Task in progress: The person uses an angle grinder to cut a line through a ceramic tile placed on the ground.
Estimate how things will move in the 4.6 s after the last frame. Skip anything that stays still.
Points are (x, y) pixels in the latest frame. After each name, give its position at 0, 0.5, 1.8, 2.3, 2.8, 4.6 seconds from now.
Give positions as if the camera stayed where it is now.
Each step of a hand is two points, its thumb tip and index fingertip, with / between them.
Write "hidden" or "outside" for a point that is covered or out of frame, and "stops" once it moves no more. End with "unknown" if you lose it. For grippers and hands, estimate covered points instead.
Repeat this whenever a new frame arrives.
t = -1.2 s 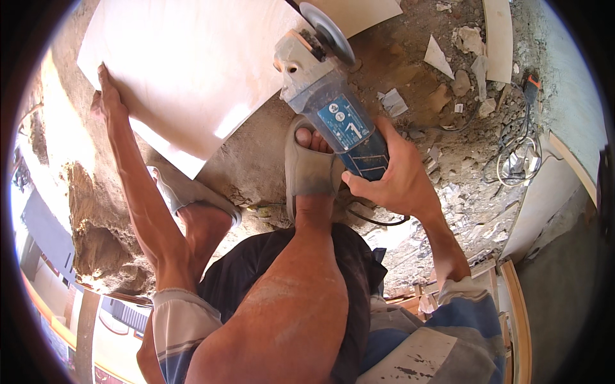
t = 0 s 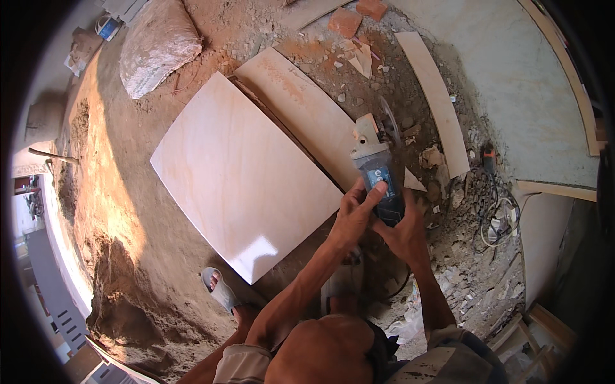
blue angle grinder: (377, 173) (373, 90) (369, 90) (372, 96) stops
left hand: (383, 181)/(385, 175) (325, 191)/(323, 178) (347, 202)/(344, 190) (343, 196)/(341, 186) (337, 192)/(336, 183) (334, 191)/(334, 183)
right hand: (369, 217)/(390, 188) (379, 128)/(398, 108) (372, 122)/(392, 103) (362, 172)/(374, 167) (383, 137)/(394, 120) (361, 168)/(373, 169)

